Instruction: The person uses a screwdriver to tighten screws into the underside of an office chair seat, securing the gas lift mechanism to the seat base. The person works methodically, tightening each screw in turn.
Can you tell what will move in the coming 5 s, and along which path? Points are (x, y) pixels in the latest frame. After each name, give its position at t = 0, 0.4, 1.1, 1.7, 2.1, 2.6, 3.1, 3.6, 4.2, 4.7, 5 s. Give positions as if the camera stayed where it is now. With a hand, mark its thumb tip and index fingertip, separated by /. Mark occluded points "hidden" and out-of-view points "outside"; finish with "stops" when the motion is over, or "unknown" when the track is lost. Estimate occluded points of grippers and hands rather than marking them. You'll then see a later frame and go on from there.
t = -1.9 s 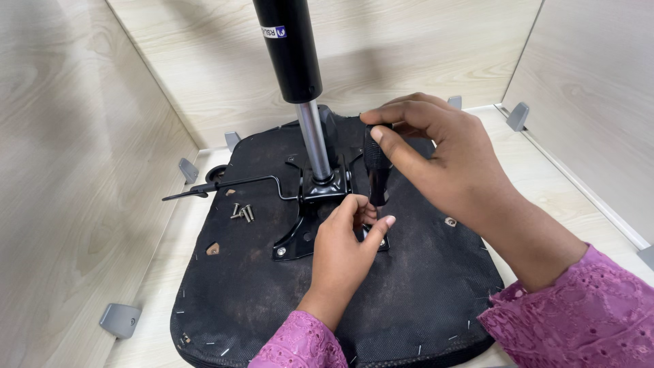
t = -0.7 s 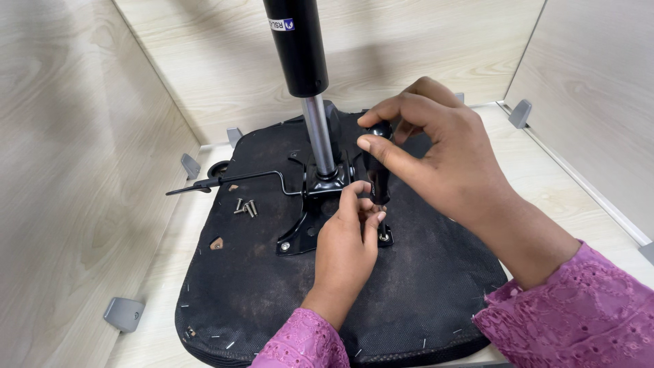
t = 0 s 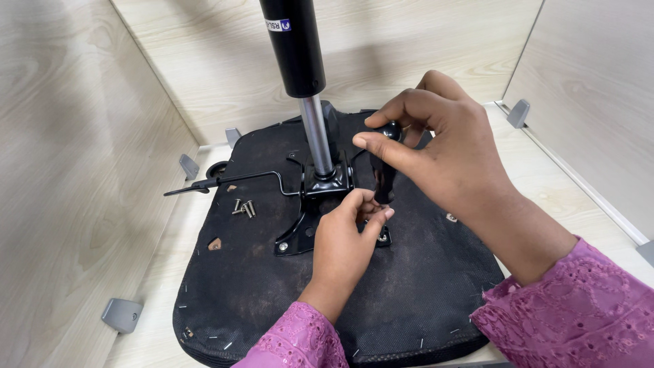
black-handled screwdriver: (384, 174) (376, 172) (388, 173) (384, 172) (390, 171) (391, 169) (390, 170) (392, 171) (375, 176) (401, 169) (397, 169)
left hand: (390, 212)/(379, 204) (382, 208)/(381, 200) (389, 214)/(391, 206) (385, 215)/(386, 210) (387, 239)/(389, 231) (385, 240)/(384, 228) (383, 240)/(383, 228) (392, 240)/(383, 231) (389, 234)/(378, 233) (391, 235)/(385, 229) (391, 235)/(385, 227)
right hand: (363, 141)/(375, 123) (381, 139)/(365, 111) (376, 140)/(378, 120) (378, 134)/(378, 118) (399, 123)/(385, 116) (398, 124)/(395, 115) (388, 134)/(395, 121) (387, 138)/(396, 122) (380, 141)/(372, 126) (404, 118)/(402, 113) (401, 129)/(402, 113)

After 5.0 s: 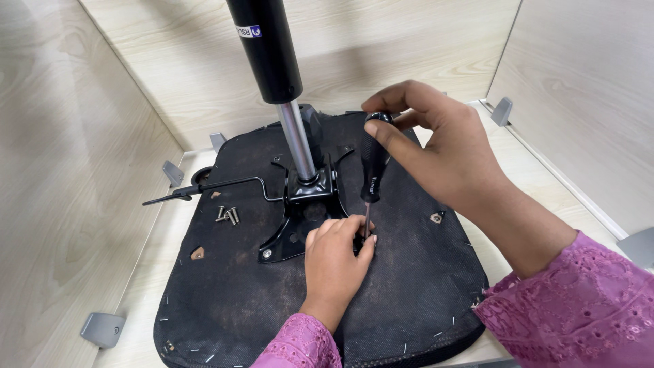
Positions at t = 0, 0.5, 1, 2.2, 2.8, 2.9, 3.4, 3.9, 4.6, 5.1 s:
right hand: (375, 132)/(375, 115) (372, 129)/(360, 117) (362, 136)/(379, 126) (359, 142)/(365, 125) (358, 146)/(393, 126) (361, 142)/(390, 127) (356, 140)/(373, 129) (370, 133)/(375, 127) (387, 121)/(376, 112) (357, 134)/(369, 125)

